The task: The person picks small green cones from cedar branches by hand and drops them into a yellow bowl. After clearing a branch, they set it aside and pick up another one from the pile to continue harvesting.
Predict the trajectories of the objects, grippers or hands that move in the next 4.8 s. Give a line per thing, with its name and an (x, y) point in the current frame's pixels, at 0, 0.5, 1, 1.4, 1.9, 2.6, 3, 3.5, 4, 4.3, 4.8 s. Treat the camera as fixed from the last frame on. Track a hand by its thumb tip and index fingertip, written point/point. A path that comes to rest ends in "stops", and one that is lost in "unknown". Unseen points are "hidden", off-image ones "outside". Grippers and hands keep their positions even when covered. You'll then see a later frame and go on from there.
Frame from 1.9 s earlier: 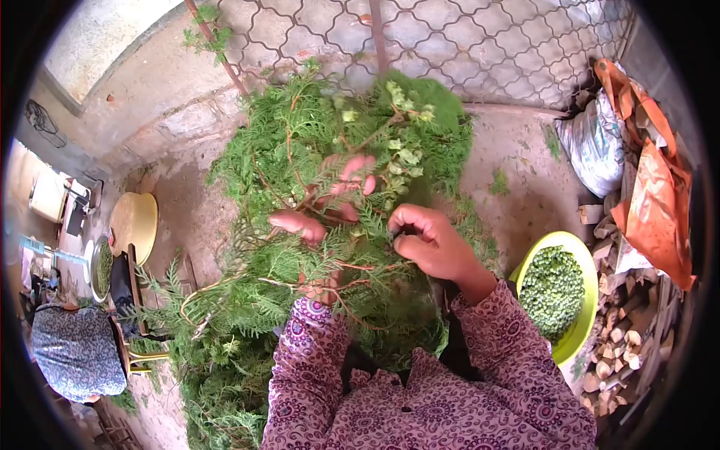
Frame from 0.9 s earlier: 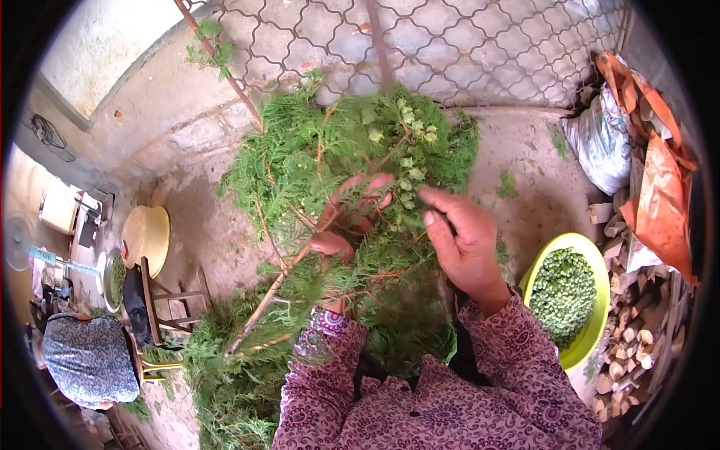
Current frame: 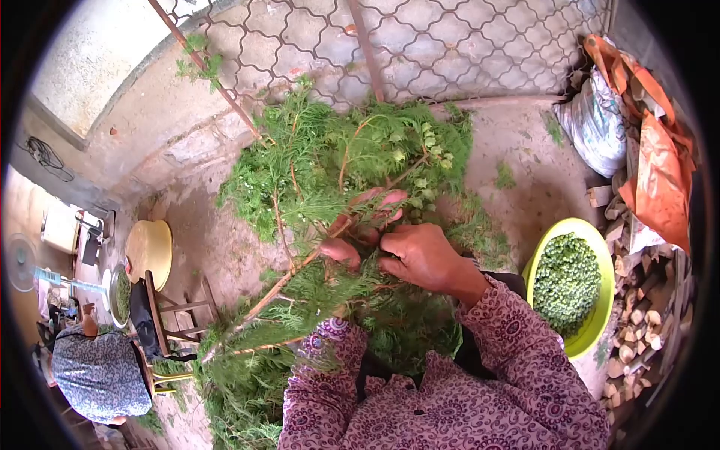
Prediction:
cedar branch with green cones: (338, 227) (311, 221) (312, 224) (292, 238) (294, 273) (322, 279) (326, 270) (319, 269) (305, 273) (302, 276) (323, 252)
left hand: (322, 246)/(376, 190) (252, 235)/(297, 178) (239, 249)/(295, 186) (228, 263)/(288, 194) (239, 272)/(299, 210) (260, 281)/(327, 228) (308, 303)/(369, 261) (305, 298)/(386, 266) (316, 282)/(388, 259) (317, 289)/(389, 272) (354, 270)/(368, 251)
right hand: (382, 267)/(392, 253) (384, 251)/(372, 243) (425, 206)/(413, 205) (517, 225)/(522, 208) (608, 271)/(612, 259) (568, 264)/(566, 255) (445, 267)/(440, 245) (414, 255)/(423, 251) (453, 231)/(460, 210) (409, 256)/(414, 212) (410, 246)/(416, 249)

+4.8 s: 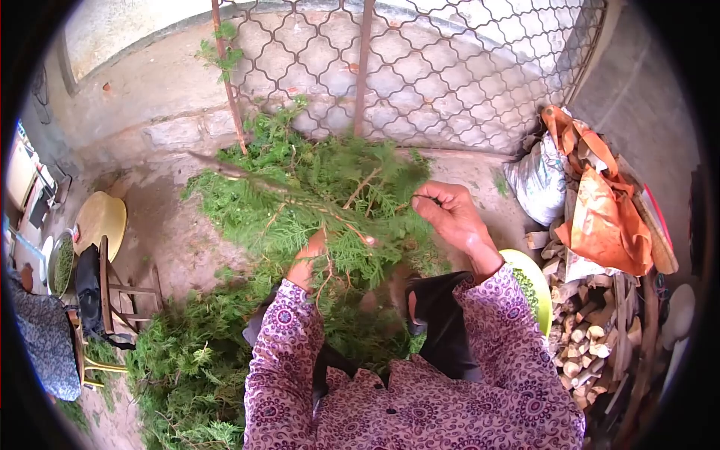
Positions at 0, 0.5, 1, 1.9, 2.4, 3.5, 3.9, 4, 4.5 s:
cedar branch with green cones: (338, 214) (359, 219) (348, 198) (322, 216) (345, 223) (379, 206) (374, 217) (380, 215) (381, 217)
left hand: (354, 237)/(363, 228) (348, 214)/(344, 209) (367, 286)/(378, 284) (358, 242)/(358, 234) (341, 222)/(343, 217) (378, 204)/(379, 208) (367, 214)/(367, 213) (367, 218)/(369, 214) (365, 223)/(368, 219)
right hand: (417, 203)/(419, 208) (419, 174)/(418, 181) (415, 174)/(417, 184) (347, 270)/(333, 250) (448, 207)/(439, 208) (415, 189)/(408, 188) (401, 193)/(397, 189) (388, 195)/(387, 191) (402, 195)/(400, 200)

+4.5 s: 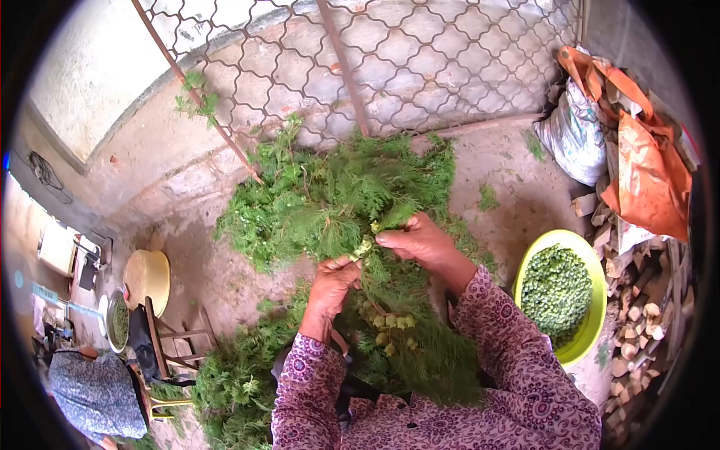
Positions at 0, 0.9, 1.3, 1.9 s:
left hand: (358, 264)/(361, 257) (361, 270)/(360, 268) (366, 269)/(365, 269) (363, 272)/(359, 272)
right hand: (382, 237)/(384, 238) (456, 212)/(445, 206) (390, 250)/(395, 251) (405, 224)/(400, 231)

